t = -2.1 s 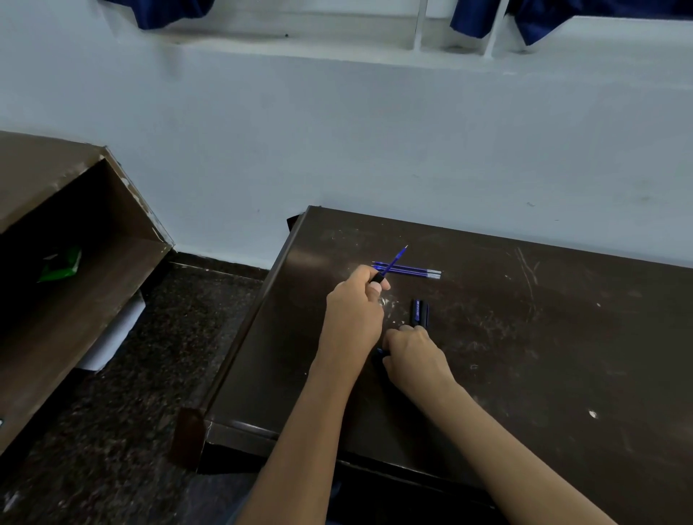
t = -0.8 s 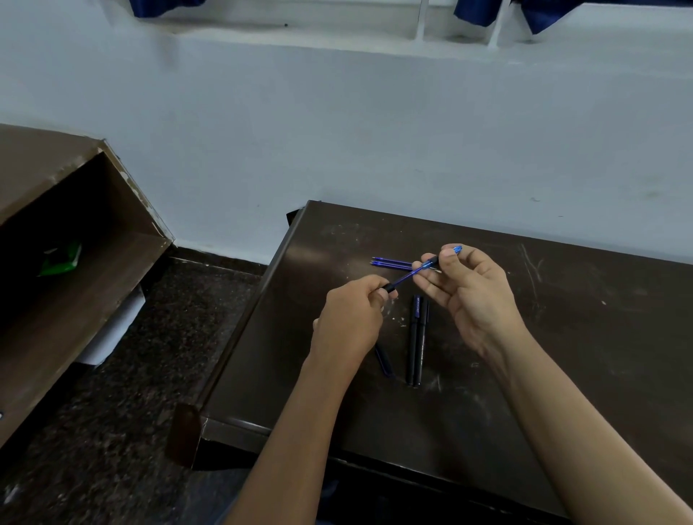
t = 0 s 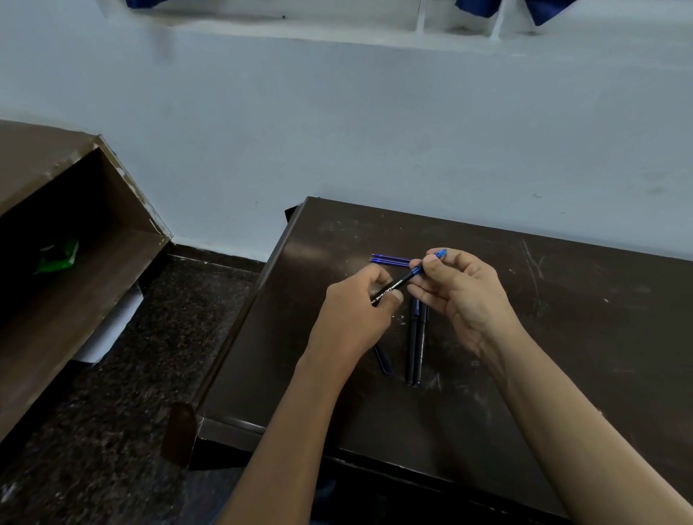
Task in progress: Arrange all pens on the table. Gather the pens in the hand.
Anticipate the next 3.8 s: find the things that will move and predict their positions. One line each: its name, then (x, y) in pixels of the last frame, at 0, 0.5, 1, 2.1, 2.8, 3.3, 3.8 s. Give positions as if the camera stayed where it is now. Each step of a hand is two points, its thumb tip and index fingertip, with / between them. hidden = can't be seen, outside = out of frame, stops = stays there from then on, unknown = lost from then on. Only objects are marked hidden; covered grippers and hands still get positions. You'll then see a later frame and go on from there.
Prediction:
blue-tipped pen grip section: (423, 266) (418, 273) (411, 273) (411, 275) (406, 276) stops
left hand: (398, 286)/(394, 287) (389, 283)/(388, 288) (378, 270)/(376, 296) (393, 286)/(387, 286) (388, 286)/(379, 287) (384, 276)/(379, 296) (390, 291)/(382, 290)
right hand: (424, 256)/(422, 255) (414, 266)/(410, 265) (410, 265)/(405, 266) (408, 266)/(404, 268) (401, 267)/(401, 272) stops

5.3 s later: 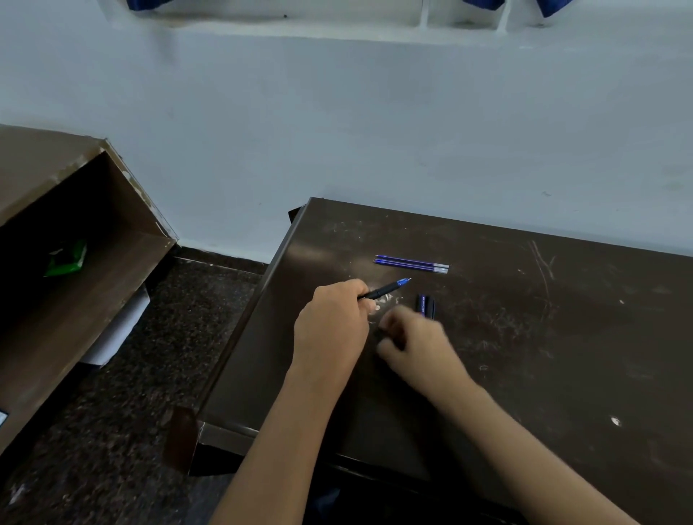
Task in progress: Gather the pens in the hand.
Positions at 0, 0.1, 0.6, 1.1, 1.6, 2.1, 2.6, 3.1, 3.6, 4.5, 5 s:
black pen with blue refill: (366, 297) (366, 293) (380, 297) (389, 295) (388, 297) (405, 315) (411, 326) (417, 323) (415, 316) (372, 298) (374, 296)
dark blue pen cap: hidden (406, 302) (443, 282) (423, 289) (407, 277) (417, 305) (421, 309) (426, 306) (421, 306) (373, 295) (376, 294)
black capped pen: (420, 305) (420, 305) (420, 305) (420, 305) (420, 305) (420, 305) (420, 305) (420, 305) (427, 325) (381, 311) (383, 311)
black capped pen: (431, 307) (431, 307) (431, 307) (431, 307) (431, 307) (436, 329) (447, 333) (443, 333) (435, 325) (389, 312) (391, 312)
left hand: (369, 289)/(368, 287) (366, 287)/(368, 286) (384, 293)/(388, 293) (394, 287)/(395, 279) (385, 308)/(392, 303) (399, 329)/(388, 323) (409, 334)/(398, 314) (419, 329)/(406, 312) (416, 330)/(403, 313) (369, 316)/(359, 303) (371, 315)/(359, 302)
right hand: (383, 338)/(381, 327) (412, 304)/(400, 299) (442, 281)/(426, 277) (420, 284)/(403, 284) (445, 287)/(445, 276) (425, 334)/(430, 306) (444, 341)/(447, 317) (441, 340)/(447, 316) (422, 333)/(435, 314) (386, 324)/(390, 303) (392, 321)/(395, 301)

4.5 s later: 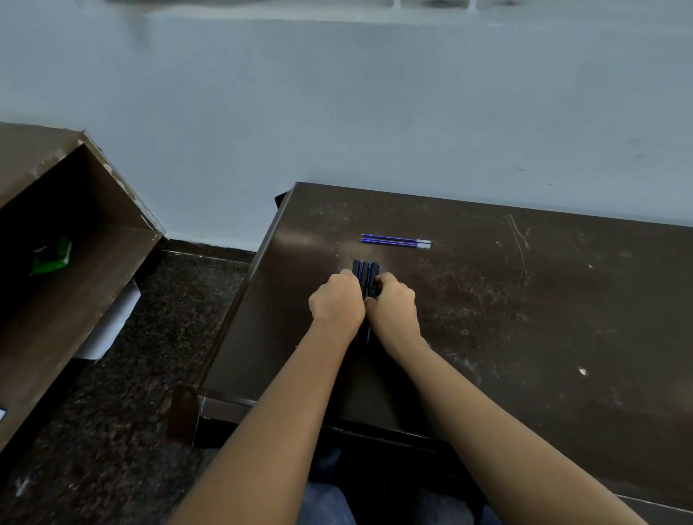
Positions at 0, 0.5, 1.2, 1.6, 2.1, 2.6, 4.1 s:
black pen with blue refill: (356, 275) (358, 273) (359, 267) (355, 267) (350, 268) (360, 290) (359, 276)
black capped pen: (372, 287) (375, 286) (372, 299) (365, 296) (376, 286) (387, 275) hidden
bunch of blue pen refills: (395, 241) (395, 241) (392, 240) (407, 256) (472, 306) (487, 302) (480, 302)
left hand: (354, 292)/(344, 281) (356, 291)/(344, 279) (354, 286)/(346, 271) (353, 280)/(349, 266) (386, 288)/(379, 272) (410, 291)/(405, 274) (400, 290)/(394, 273)
right hand: (370, 299)/(373, 280) (376, 296)/(379, 277) (407, 240)/(398, 231) (426, 260)/(417, 258) (487, 320)/(483, 324) (496, 327)/(493, 321) (491, 316)/(490, 317)

